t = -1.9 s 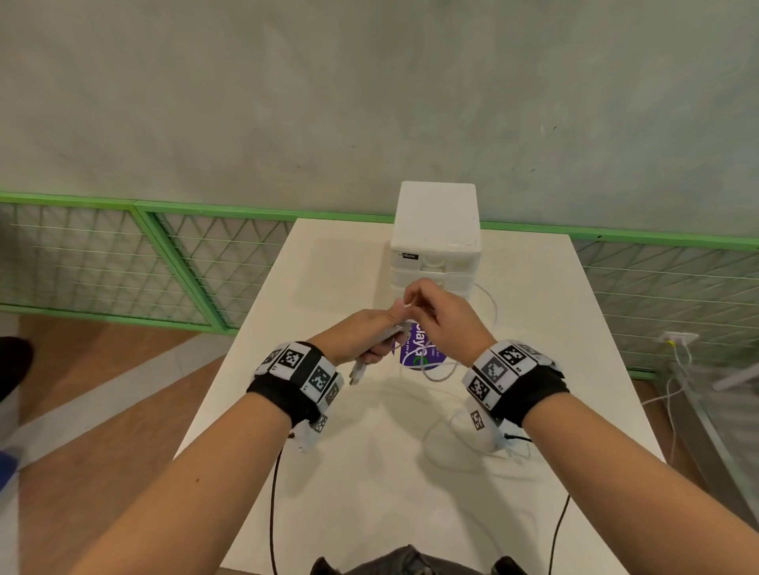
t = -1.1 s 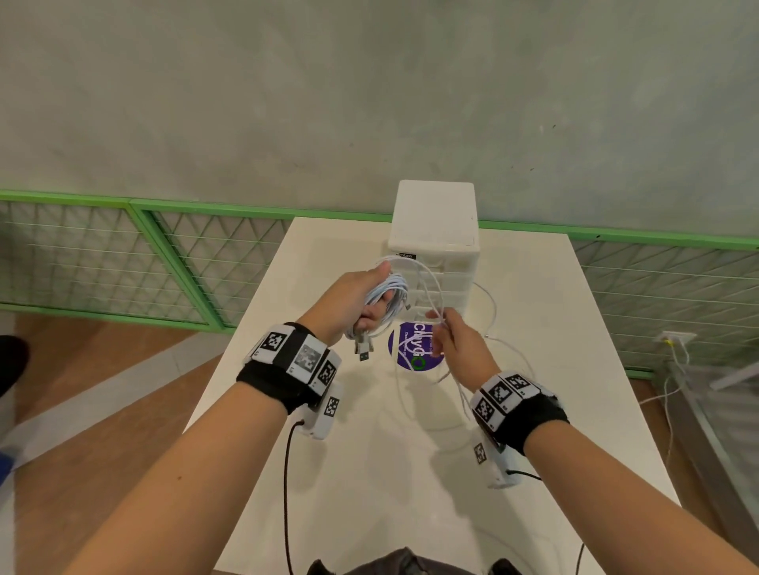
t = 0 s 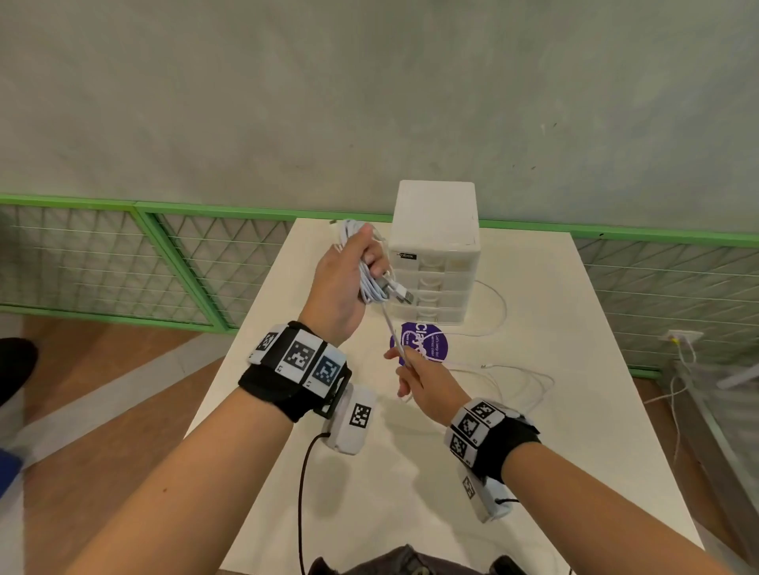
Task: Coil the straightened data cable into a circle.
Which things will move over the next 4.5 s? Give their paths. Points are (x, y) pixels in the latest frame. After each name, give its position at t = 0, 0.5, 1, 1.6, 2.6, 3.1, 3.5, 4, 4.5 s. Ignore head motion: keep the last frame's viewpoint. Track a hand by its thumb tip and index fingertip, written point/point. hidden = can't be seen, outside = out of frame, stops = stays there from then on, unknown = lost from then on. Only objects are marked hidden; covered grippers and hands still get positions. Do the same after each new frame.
white data cable: (368, 268) (316, 247) (398, 311) (414, 308) (320, 262) (350, 289) (401, 332) (401, 314) (404, 284)
left hand: (367, 227)/(362, 252) (337, 230)/(324, 239) (399, 273)/(406, 321) (417, 286)/(408, 310) (317, 228)/(325, 249) (364, 273)/(363, 293) (416, 293)/(402, 333) (398, 276)/(399, 311) (380, 231)/(400, 275)
right hand: (403, 364)/(387, 358) (388, 356)/(378, 351) (406, 304)/(416, 291) (439, 302)/(426, 292) (403, 379)/(390, 373) (379, 333)/(371, 336) (414, 300)/(410, 288) (436, 299)/(428, 287) (447, 318)/(438, 338)

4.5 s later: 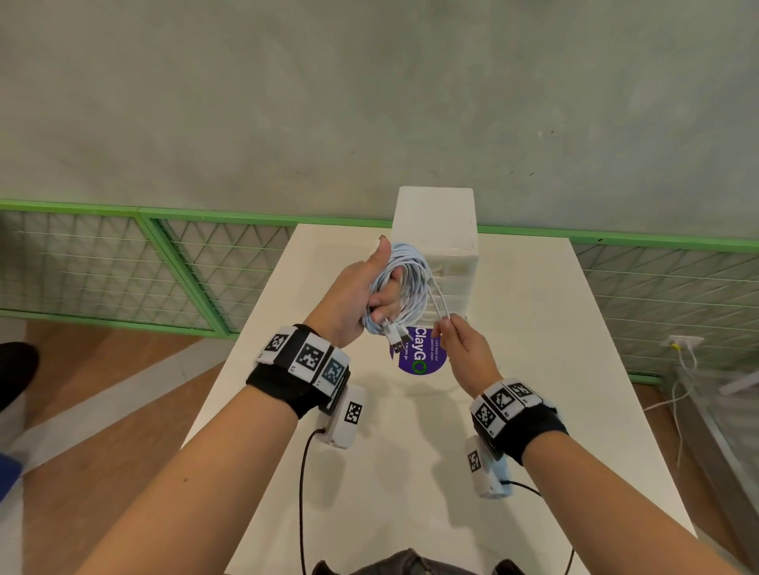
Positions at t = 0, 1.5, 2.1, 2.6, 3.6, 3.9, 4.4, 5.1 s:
white data cable: (402, 288) (360, 233) (422, 308) (427, 307) (414, 309) (403, 286) (408, 298) (412, 300)
left hand: (378, 235)/(398, 279) (404, 237)/(378, 228) (449, 305)/(430, 320) (435, 273)/(427, 307) (435, 284)/(418, 280) (404, 251)/(384, 254) (426, 277)/(402, 269) (404, 276)/(390, 280)
right hand: (445, 322)/(437, 341) (429, 365)/(413, 358) (452, 295)/(437, 288) (464, 282)/(436, 276) (437, 271)/(421, 269) (443, 269)/(421, 267) (428, 305)/(409, 314) (445, 269)/(419, 272)

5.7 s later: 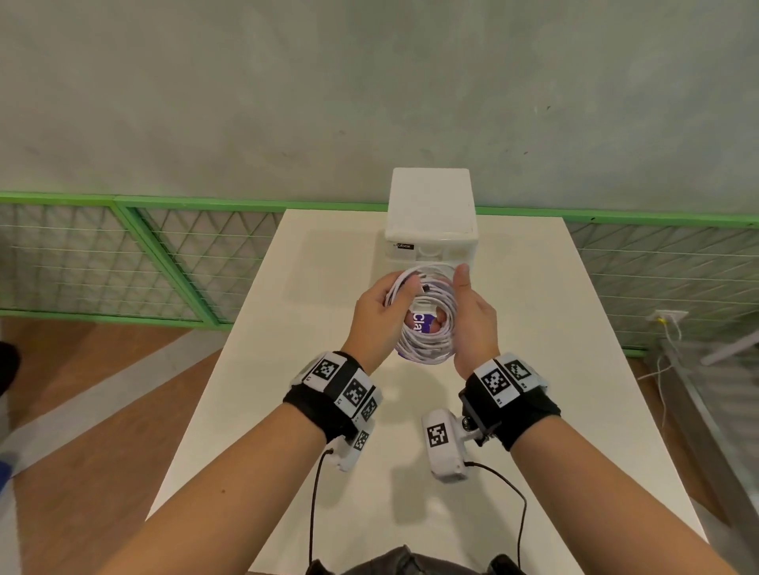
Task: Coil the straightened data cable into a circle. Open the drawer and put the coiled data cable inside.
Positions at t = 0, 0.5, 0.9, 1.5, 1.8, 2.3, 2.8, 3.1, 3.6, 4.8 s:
white data cable: (425, 315) (417, 325) (423, 322) (427, 317) (459, 304) (485, 282) (491, 272) (486, 270) (480, 274) (471, 288)
translucent plastic drawer: hidden hidden hidden hidden hidden hidden (419, 302) (418, 306) (420, 322) (421, 341)
left hand: (414, 277)/(421, 272) (404, 278)/(416, 285) (425, 284)/(422, 283) (426, 273)/(423, 276) (455, 263)/(452, 267) (448, 261)/(444, 261) (427, 302)/(432, 303) (426, 307)/(433, 308) (429, 330)/(432, 334) (434, 373)/(432, 381)
right hand: (460, 266)/(429, 289) (441, 287)/(429, 288) (459, 285)/(437, 296) (446, 276)/(431, 285) (483, 258)/(464, 279) (487, 230)/(489, 262) (469, 225)/(466, 219) (460, 234)/(466, 224) (461, 235)/(466, 226) (469, 240)/(481, 244)

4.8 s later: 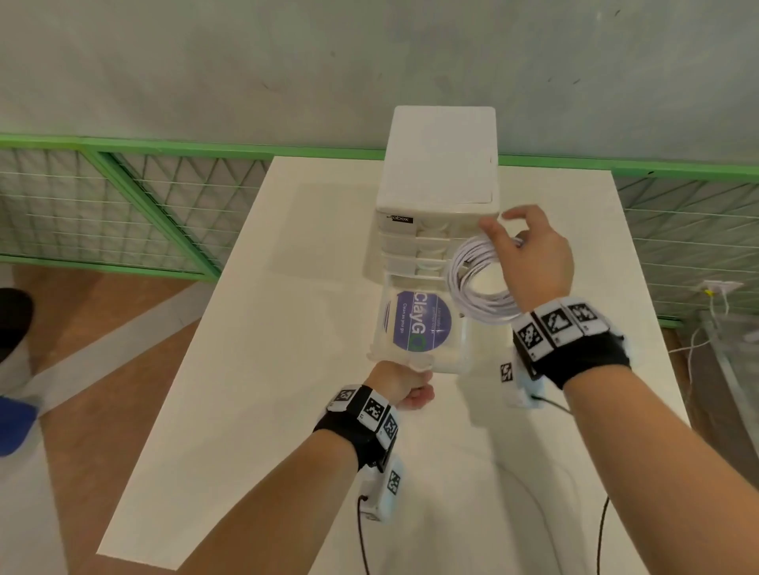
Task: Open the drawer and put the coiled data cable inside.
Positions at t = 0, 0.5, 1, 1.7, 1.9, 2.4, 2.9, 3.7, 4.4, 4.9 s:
white data cable: (484, 279) (416, 309) (420, 306) (429, 315) (426, 311) (430, 312) (419, 317) (430, 323) (421, 313) (424, 320)
left hand: (433, 372)/(430, 381) (410, 300)/(395, 296) (436, 336)/(419, 297) (438, 327)/(428, 299) (439, 328)/(435, 297) (441, 330)/(419, 291) (411, 299)/(403, 290) (420, 301)/(435, 299) (406, 287)/(404, 277) (407, 299)/(406, 298)
right hand: (486, 216)/(502, 219) (438, 263)/(437, 288) (438, 297)/(438, 289) (469, 329)/(450, 308) (458, 325)/(450, 318) (441, 292)/(448, 300) (432, 283)/(424, 278) (440, 295)/(430, 293) (439, 301)/(435, 277) (443, 309)/(432, 291)

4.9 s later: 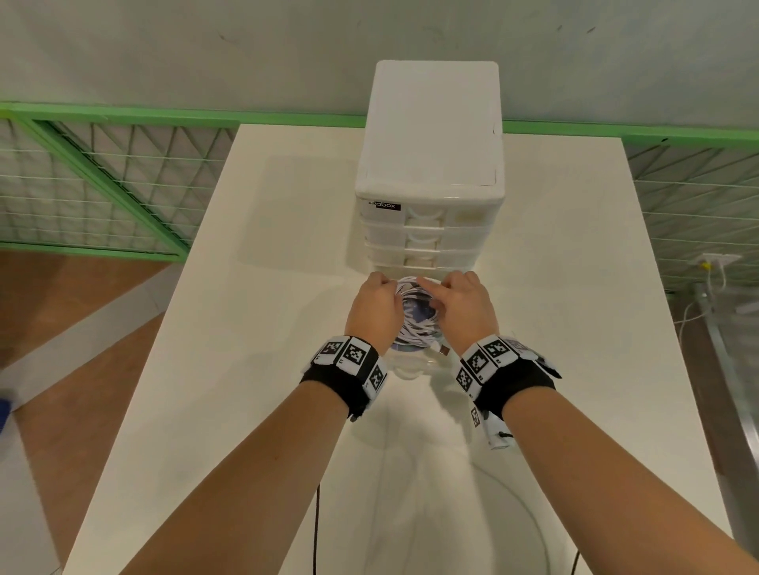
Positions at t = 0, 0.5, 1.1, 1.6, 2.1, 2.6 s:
white data cable: (415, 317) (419, 309) (411, 309) (413, 304) (408, 291) (402, 278)
translucent plastic drawer: (413, 328) (413, 328) (413, 328) (416, 317) (410, 304) (413, 287)
left hand: (395, 293)/(395, 292) (435, 320)/(401, 283) (348, 231)/(357, 240) (397, 169)/(373, 148) stops
right hand: (437, 304)/(424, 283) (433, 320)/(436, 290) (423, 330)/(428, 303) (429, 317)/(427, 288) (425, 308)/(423, 300) (430, 313)/(428, 282)

